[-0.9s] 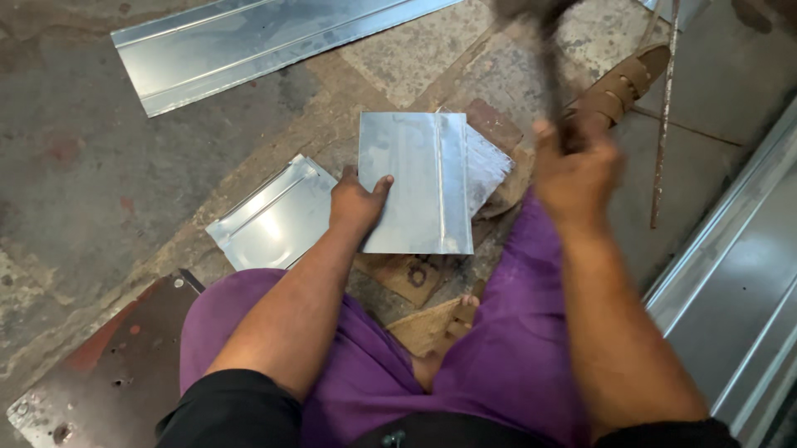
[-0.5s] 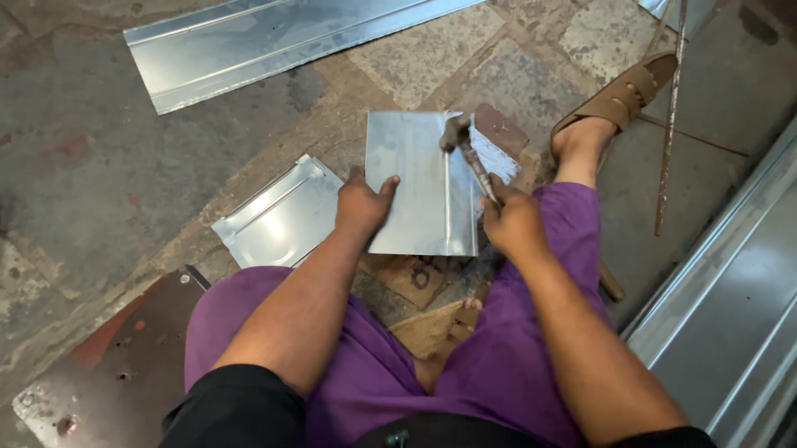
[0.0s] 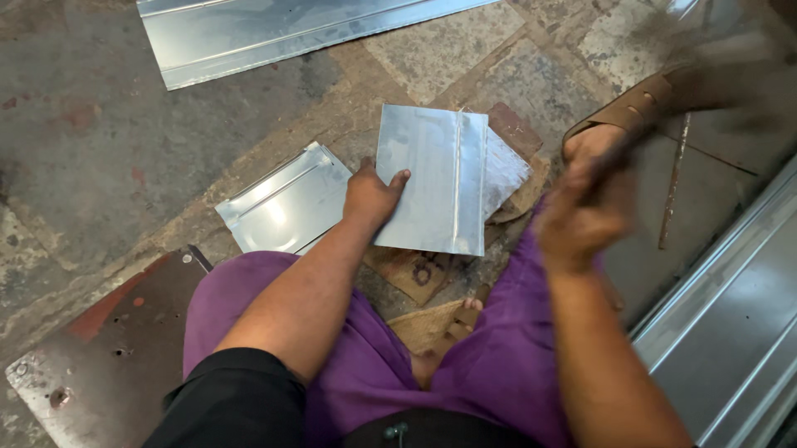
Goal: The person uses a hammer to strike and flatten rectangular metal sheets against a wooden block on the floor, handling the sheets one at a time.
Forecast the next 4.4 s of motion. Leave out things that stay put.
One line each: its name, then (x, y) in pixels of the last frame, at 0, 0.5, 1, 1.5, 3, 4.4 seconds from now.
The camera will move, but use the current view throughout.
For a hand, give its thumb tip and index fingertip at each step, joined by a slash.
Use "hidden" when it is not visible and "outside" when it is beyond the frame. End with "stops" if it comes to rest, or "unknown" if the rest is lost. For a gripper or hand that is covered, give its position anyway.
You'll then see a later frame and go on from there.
hammer with wooden handle: (648, 131) (728, 109) (579, 102) (494, 171) (603, 114) (681, 151)
small flat rectangular metal sheet: (431, 180) (430, 179) (429, 176) (425, 173) (414, 161) (409, 153)
left hand: (406, 174)/(373, 164) (405, 172)/(373, 165) (404, 169)/(373, 162) (398, 167)/(369, 160) (385, 161)/(358, 161) (381, 154)/(352, 155)
right hand: (571, 169)/(565, 174) (635, 158)/(636, 154) (564, 169)/(577, 161) (503, 206)/(515, 178) (572, 193)/(591, 170) (594, 213)/(604, 199)

